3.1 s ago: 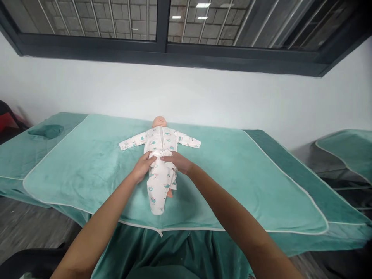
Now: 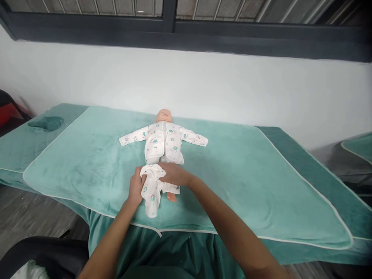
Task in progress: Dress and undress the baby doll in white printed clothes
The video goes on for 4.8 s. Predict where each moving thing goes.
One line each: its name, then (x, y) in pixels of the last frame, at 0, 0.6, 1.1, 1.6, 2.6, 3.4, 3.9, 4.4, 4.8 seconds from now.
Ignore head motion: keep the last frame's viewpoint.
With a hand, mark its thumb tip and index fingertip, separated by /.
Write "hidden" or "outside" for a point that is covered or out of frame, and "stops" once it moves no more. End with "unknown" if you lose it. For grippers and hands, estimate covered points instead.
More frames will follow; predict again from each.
white printed baby pants: (155, 185) (155, 176) (155, 177) (155, 173) (157, 180) (156, 180) (159, 181) stops
left hand: (146, 172)/(146, 171) (146, 159)/(146, 155) (144, 185)/(148, 189) (143, 171)/(143, 174) unknown

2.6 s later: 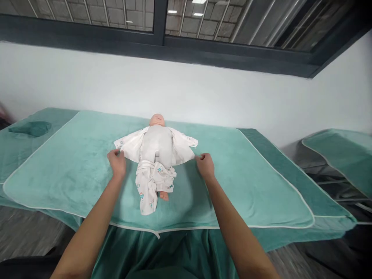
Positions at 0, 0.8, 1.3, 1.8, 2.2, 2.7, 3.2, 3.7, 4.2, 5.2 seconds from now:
white printed baby pants: (153, 182) (153, 182) (156, 182) (156, 186) (155, 184) (154, 183) (156, 181) (157, 172) (157, 177) (160, 173)
right hand: (196, 154)/(198, 155) (172, 173)/(173, 170) (179, 165)/(174, 159) (176, 164)/(172, 161) (176, 164)/(171, 161) (177, 167)/(171, 162) (176, 168)/(174, 154) (177, 152)/(175, 148) (176, 152)/(176, 153) (169, 144)/(172, 144)

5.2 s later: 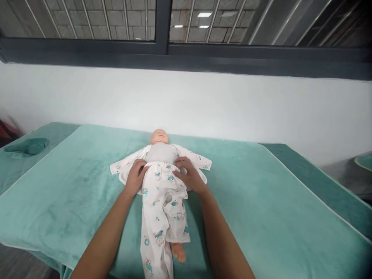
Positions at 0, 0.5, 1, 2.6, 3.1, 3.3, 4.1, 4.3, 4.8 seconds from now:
white printed baby pants: (162, 208) (162, 198) (165, 192) (163, 198) (163, 199) (163, 200) stops
left hand: (148, 166)/(148, 167) (150, 153)/(149, 155) (148, 154)/(149, 154) unknown
right hand: (173, 171)/(177, 170) (172, 156)/(167, 154) (173, 155)/(174, 152) (180, 174)/(177, 171) (179, 175)/(179, 173) (179, 174)/(179, 173) (178, 170)/(177, 166) stops

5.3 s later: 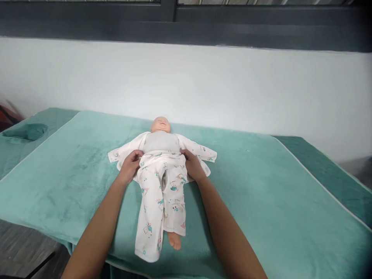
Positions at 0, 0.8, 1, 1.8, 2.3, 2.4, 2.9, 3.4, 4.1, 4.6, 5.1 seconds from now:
white printed baby pants: (162, 194) (160, 194) (160, 192) (158, 184) (160, 177) stops
left hand: (145, 160)/(143, 157) (145, 154)/(141, 155) (146, 146)/(142, 148) (147, 136)/(147, 140) (147, 135)/(146, 135) (146, 136)/(148, 135) (144, 146)/(146, 145) (149, 158)/(153, 152) (152, 157)/(154, 152) (154, 159)/(156, 152) (153, 159)/(157, 155)
right hand: (180, 157)/(177, 155) (180, 153)/(178, 152) (173, 153)/(175, 152) (172, 138)/(171, 140) (171, 134)/(174, 134) (173, 136)/(173, 135) (178, 145)/(176, 146) (178, 152)/(177, 149) (174, 156)/(171, 152) (171, 159)/(168, 152) (170, 160)/(168, 153)

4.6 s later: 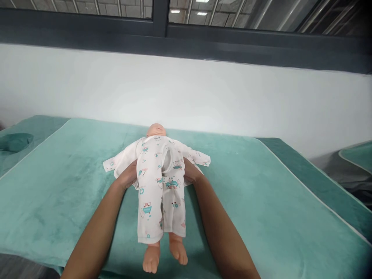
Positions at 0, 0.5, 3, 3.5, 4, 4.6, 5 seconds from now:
right hand: (169, 166)/(166, 159) (169, 168)/(165, 160) (172, 157)/(169, 155) (173, 159)/(171, 152) (180, 153)/(179, 151) (180, 150)/(177, 147) (157, 139)/(160, 141)

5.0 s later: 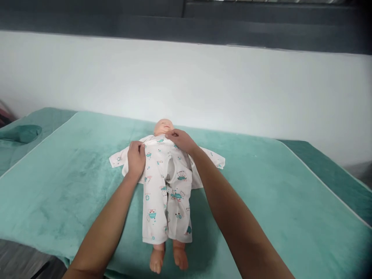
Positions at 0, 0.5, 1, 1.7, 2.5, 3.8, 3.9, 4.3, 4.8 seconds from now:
white printed baby pants: (166, 186) (166, 184) (166, 184) (165, 190) (164, 187) (166, 196) (166, 197) (166, 208) (166, 208)
left hand: (144, 145)/(145, 148) (144, 153)/(151, 145) (136, 167)/(142, 160) stops
right hand: (166, 136)/(169, 139) (179, 140)/(178, 138) (174, 256)/(159, 243) outside (188, 238)/(186, 226) outside outside (168, 176)/(167, 171) (165, 141)/(163, 138)

